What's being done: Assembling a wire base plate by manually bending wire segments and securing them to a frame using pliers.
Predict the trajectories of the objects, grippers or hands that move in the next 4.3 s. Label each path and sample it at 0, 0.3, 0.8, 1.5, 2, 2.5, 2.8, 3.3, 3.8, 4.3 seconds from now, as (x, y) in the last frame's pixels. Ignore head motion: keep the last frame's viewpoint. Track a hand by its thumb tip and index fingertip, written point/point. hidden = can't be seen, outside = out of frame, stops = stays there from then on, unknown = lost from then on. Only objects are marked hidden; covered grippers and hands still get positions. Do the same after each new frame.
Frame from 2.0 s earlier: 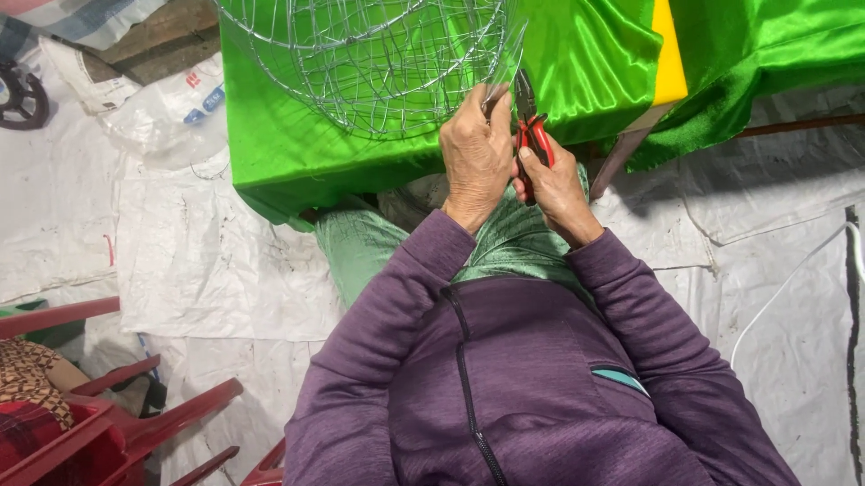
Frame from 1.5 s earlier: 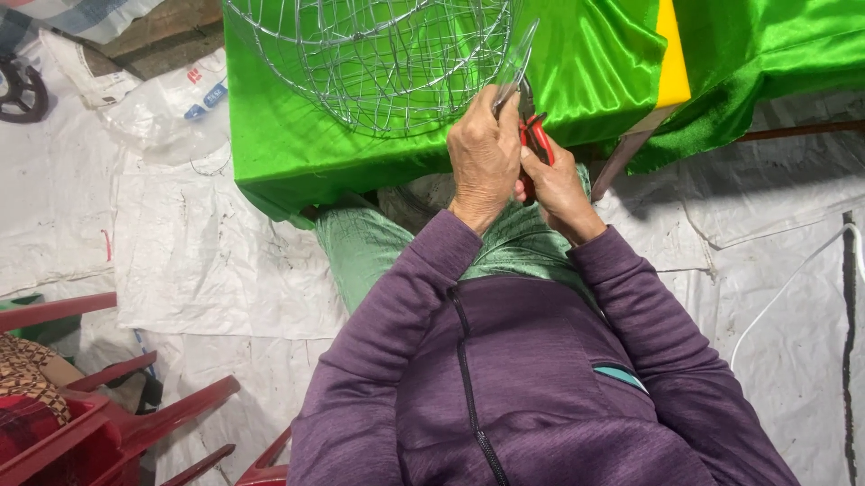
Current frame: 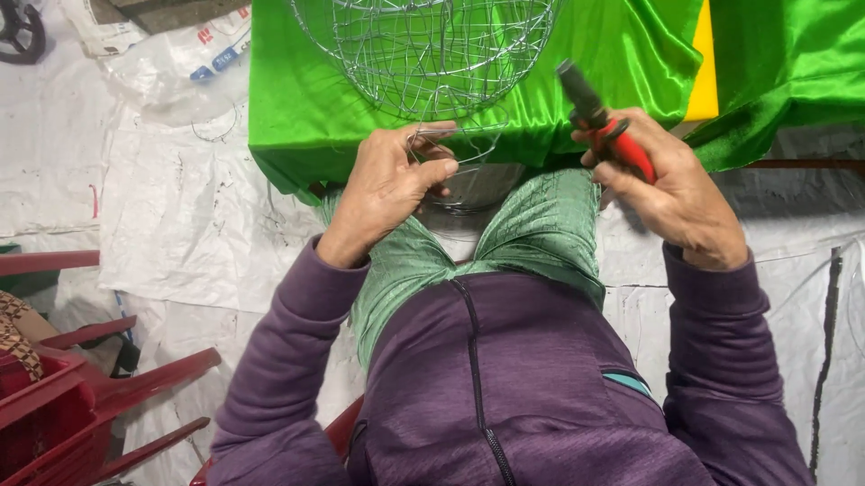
red-handled pliers: (601, 124) (570, 102) (478, 96) (505, 80) (551, 134) (514, 177) (514, 187) (519, 195) (531, 195) (536, 199)
small bent wire piece: (457, 155) (454, 171) (483, 189) (465, 188) (433, 227) (409, 239) (411, 238) (421, 238) (443, 232) (451, 233)
left hand: (451, 169)/(457, 126) (453, 199)/(458, 160) (468, 219)/(454, 213) (462, 202)/(466, 193) (422, 242)/(437, 231) (393, 241)/(409, 250) (387, 238)/(402, 249) (393, 227)/(408, 237) (394, 215)/(417, 236) (406, 214)/(420, 237)
right hand: (598, 175)/(581, 123) (569, 153)/(562, 135) (490, 184)/(463, 113) (506, 133)/(479, 86) (567, 165)/(534, 121) (551, 183)/(511, 129) (554, 181)/(507, 142) (574, 183)/(514, 148) (553, 203)/(531, 149) (561, 198)/(536, 151)

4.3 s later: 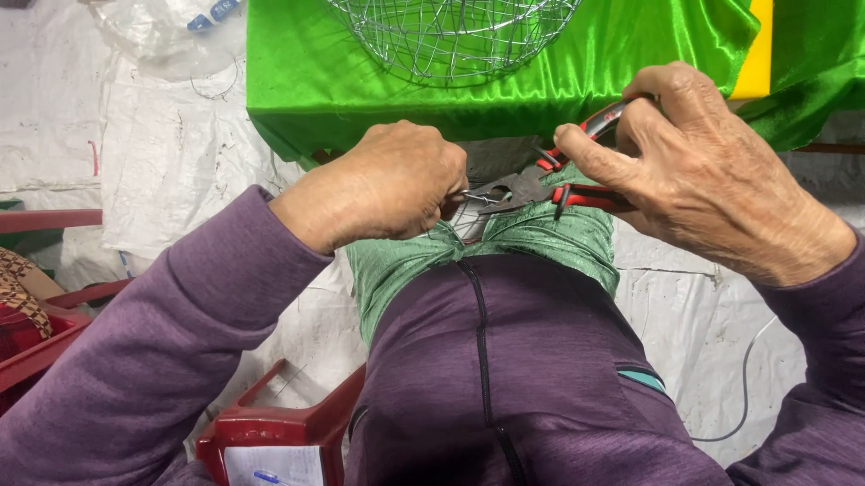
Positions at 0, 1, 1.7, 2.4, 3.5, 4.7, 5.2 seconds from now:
red-handled pliers: (556, 181) (668, 69) (617, 36) (672, 57) (556, 66) (498, 89) outside
small bent wire piece: (462, 213) (414, 77) (412, 107) (402, 102) (425, 117) (476, 185) (464, 179)
left hand: (414, 191)/(428, 217) (413, 106)/(409, 65) (420, 137)/(411, 98) (409, 134)/(407, 110) (443, 145)/(439, 130) (473, 190)/(473, 179) (454, 185)/(460, 166)
right hand: (583, 180)/(561, 128) (631, 115)/(616, 74) (592, 79)/(617, 27) (614, 82)/(630, 54) (479, 119)/(504, 70) (476, 168)/(465, 106) outside

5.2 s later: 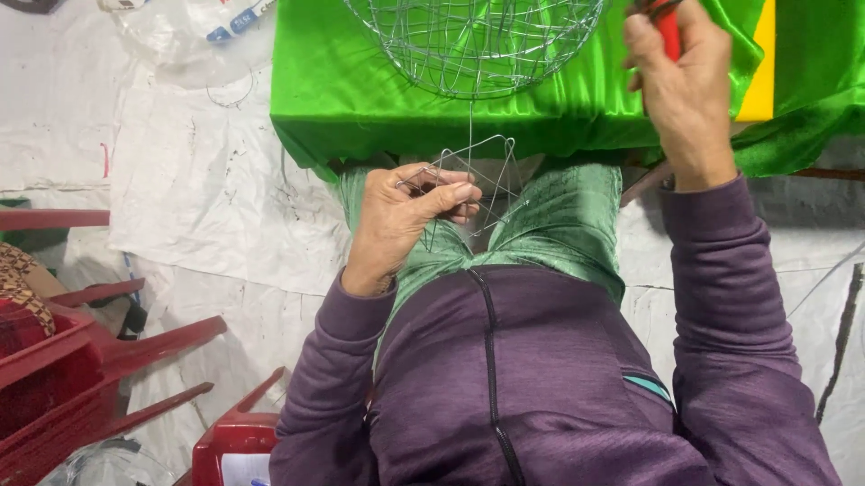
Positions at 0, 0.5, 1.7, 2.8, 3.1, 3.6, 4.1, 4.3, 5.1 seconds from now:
red-handled pliers: (662, 16) (650, 39) (647, 50) stops
small bent wire piece: (470, 186) (475, 182) (489, 202) (493, 209) (499, 207) (506, 206) (504, 208) (506, 210) (503, 221)
left hand: (462, 192)/(467, 175) (467, 188)/(472, 171) (478, 199)/(481, 192) (492, 212)/(495, 212) (504, 207)/(508, 214) (510, 208)/(515, 205) (505, 203)/(500, 213) (505, 204)/(509, 207) (505, 218)/(514, 209)
right hand: (626, 22)/(630, 9) (629, 59)/(665, 43) (494, 144)/(495, 133) (528, 218)/(509, 200) (518, 209)/(518, 196) (517, 197)/(518, 188) (525, 184)/(517, 174) (536, 189)/(527, 182) (527, 199)/(524, 180)

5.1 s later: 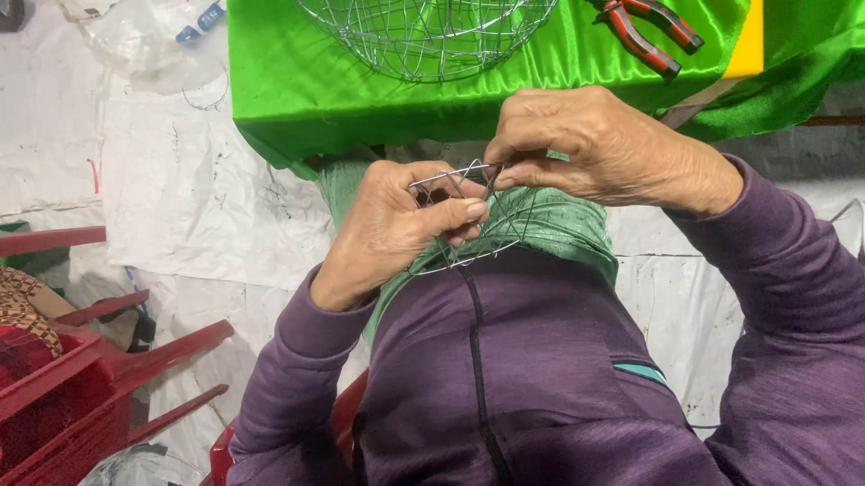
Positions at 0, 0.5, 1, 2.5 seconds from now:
small bent wire piece: (480, 213) (489, 208) (487, 149) (458, 90)
left hand: (480, 211)/(489, 200) (491, 205)/(491, 199) (446, 134)/(454, 115) (415, 96)/(410, 85)
right hand: (504, 187)/(498, 167) (502, 178)/(507, 165) (497, 85)/(484, 104) (506, 71)/(509, 63)

